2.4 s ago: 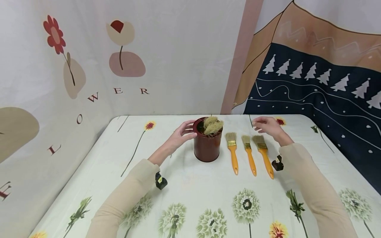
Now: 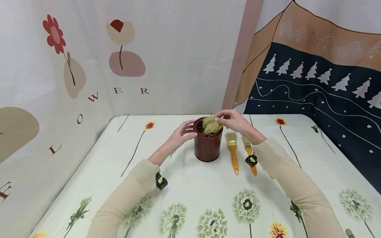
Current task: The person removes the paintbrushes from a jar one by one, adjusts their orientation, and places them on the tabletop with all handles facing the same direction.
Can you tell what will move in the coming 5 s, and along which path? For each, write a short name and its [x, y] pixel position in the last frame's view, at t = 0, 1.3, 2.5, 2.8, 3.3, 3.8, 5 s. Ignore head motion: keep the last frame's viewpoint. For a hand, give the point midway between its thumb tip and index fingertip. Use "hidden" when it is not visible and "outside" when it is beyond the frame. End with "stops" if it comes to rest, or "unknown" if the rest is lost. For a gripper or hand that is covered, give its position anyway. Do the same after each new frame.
wide orange-handled paintbrush: [209, 124] [214, 117] [225, 109] [229, 105] [237, 100] [242, 98] [249, 110]
right hand: [210, 119] [216, 108] [235, 94] [241, 91] [251, 86] [258, 85] [259, 95]

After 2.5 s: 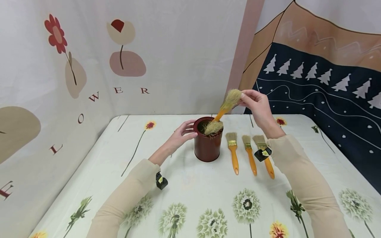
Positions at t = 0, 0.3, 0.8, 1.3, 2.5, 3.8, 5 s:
wide orange-handled paintbrush: [225, 108] [229, 105] [237, 100] [242, 98] [249, 109] [271, 127] [283, 144]
right hand: [235, 94] [241, 91] [251, 86] [258, 85] [259, 95] [270, 106] [277, 126]

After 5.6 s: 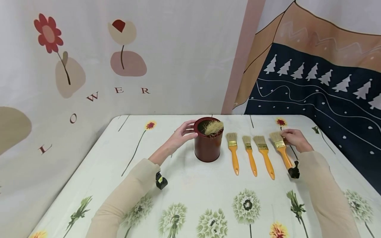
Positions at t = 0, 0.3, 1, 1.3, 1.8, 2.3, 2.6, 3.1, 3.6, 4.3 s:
right hand: [277, 132] [277, 134] [272, 125] [261, 123] [244, 122] [231, 125] [226, 127] [219, 126] [216, 124] [218, 123]

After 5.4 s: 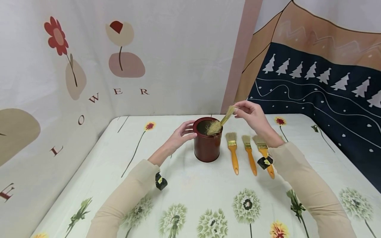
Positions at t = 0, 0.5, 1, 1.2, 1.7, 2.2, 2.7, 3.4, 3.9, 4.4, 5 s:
narrow orange-handled paintbrush: [224, 121] [230, 115] [234, 110] [236, 109] [245, 104] [251, 109] [261, 116] [273, 128] [284, 134] [296, 139] [303, 147]
right hand: [229, 108] [236, 103] [243, 97] [247, 95] [259, 91] [263, 94] [266, 99] [273, 105] [279, 111] [288, 117] [293, 125]

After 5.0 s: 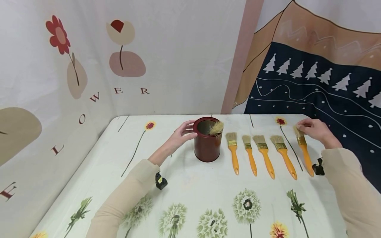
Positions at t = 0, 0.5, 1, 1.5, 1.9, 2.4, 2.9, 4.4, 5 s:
right hand: [294, 125] [293, 127] [293, 133] [294, 137] [286, 125] [265, 123] [244, 126] [215, 126] [215, 125]

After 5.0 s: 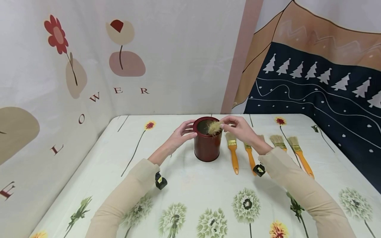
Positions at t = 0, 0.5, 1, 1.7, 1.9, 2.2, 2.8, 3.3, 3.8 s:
wide orange-handled paintbrush: [214, 130] [215, 128] [219, 122] [231, 111] [236, 108] [244, 105] [263, 109] [273, 115] [283, 123]
right hand: [215, 125] [218, 119] [226, 109] [244, 96] [250, 93] [259, 90] [275, 91] [282, 97] [288, 101]

